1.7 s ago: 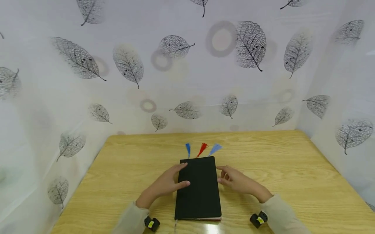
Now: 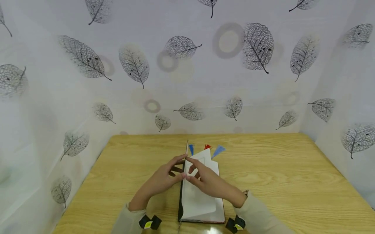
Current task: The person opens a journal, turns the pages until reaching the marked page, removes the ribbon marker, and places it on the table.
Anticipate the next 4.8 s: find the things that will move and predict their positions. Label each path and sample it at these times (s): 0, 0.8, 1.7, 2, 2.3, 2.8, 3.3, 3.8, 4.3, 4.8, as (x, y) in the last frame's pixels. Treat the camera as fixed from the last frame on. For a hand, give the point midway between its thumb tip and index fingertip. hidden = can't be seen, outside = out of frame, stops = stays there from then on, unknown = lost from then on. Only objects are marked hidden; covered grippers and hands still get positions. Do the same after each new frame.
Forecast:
black hardcover journal: (199, 190) (190, 187) (182, 187) stops
left hand: (187, 165) (170, 165) (149, 174) (149, 179) (152, 182) (155, 185) (149, 183) (148, 182) (143, 183) (142, 179)
right hand: (186, 168) (210, 173) (210, 172) (207, 172) (205, 171) (203, 171) (198, 164) (188, 166) (170, 191) (168, 194)

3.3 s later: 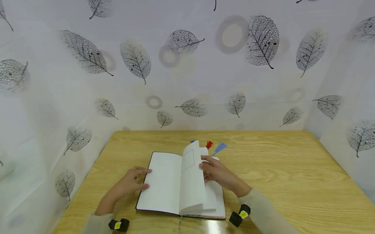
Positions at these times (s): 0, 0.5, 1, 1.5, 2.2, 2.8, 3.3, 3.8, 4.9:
left hand: (151, 179) (149, 178) (145, 179) (143, 175) (157, 179) (157, 182) (155, 183) (150, 182) (143, 174)
right hand: (200, 161) (189, 162) (171, 187) (169, 190) (168, 194) (193, 178) (200, 172) (187, 169) (171, 190)

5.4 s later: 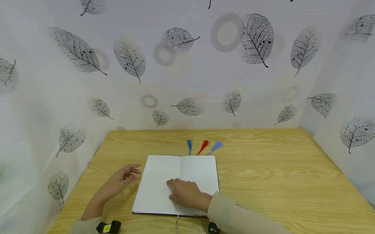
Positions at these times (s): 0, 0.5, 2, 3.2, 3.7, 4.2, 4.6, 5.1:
left hand: (139, 171) (153, 180) (154, 182) (148, 183) (142, 183) (137, 175) (148, 177) (154, 185)
right hand: (168, 192) (168, 191) (208, 159) (184, 169) (174, 183) (170, 189) stops

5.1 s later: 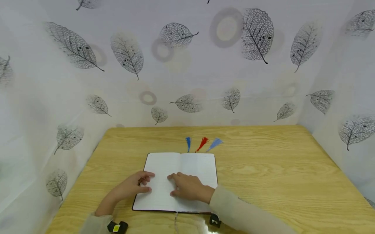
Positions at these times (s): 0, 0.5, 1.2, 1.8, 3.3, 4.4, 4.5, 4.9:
left hand: (153, 182) (154, 184) (154, 184) (153, 184) (145, 184) (135, 177) (136, 176) (148, 178)
right hand: (169, 187) (194, 161) (208, 157) (210, 155) (183, 164) (168, 182) stops

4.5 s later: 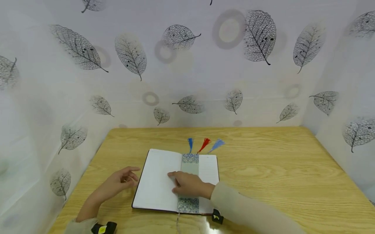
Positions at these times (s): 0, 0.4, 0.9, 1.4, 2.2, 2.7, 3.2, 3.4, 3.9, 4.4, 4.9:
patterned bookmark with dark blue tassel: (189, 183) (189, 183) (189, 183) (189, 183) (189, 182) (187, 181) (188, 182) (191, 181) (211, 160) (231, 166) (235, 177)
left hand: (138, 176) (150, 178) (154, 182) stops
right hand: (169, 183) (169, 185) (171, 185) (197, 161) (198, 166) (195, 165) (195, 164) (198, 162) (219, 146) (237, 151) (240, 160)

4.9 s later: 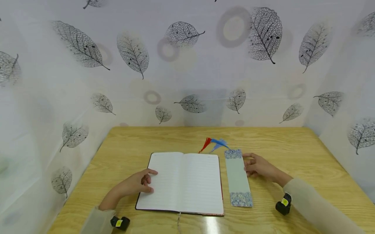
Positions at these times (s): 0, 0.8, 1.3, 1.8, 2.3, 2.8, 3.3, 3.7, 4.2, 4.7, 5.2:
left hand: (155, 182) (156, 182) (156, 182) (155, 182) (155, 181) (155, 181) (155, 181) (155, 181) (153, 183) (148, 176) (145, 169)
right hand: (243, 161) (239, 163) (222, 153) (214, 155) (212, 159) (214, 159) (214, 163) (212, 166) (204, 164) (187, 173) (180, 177)

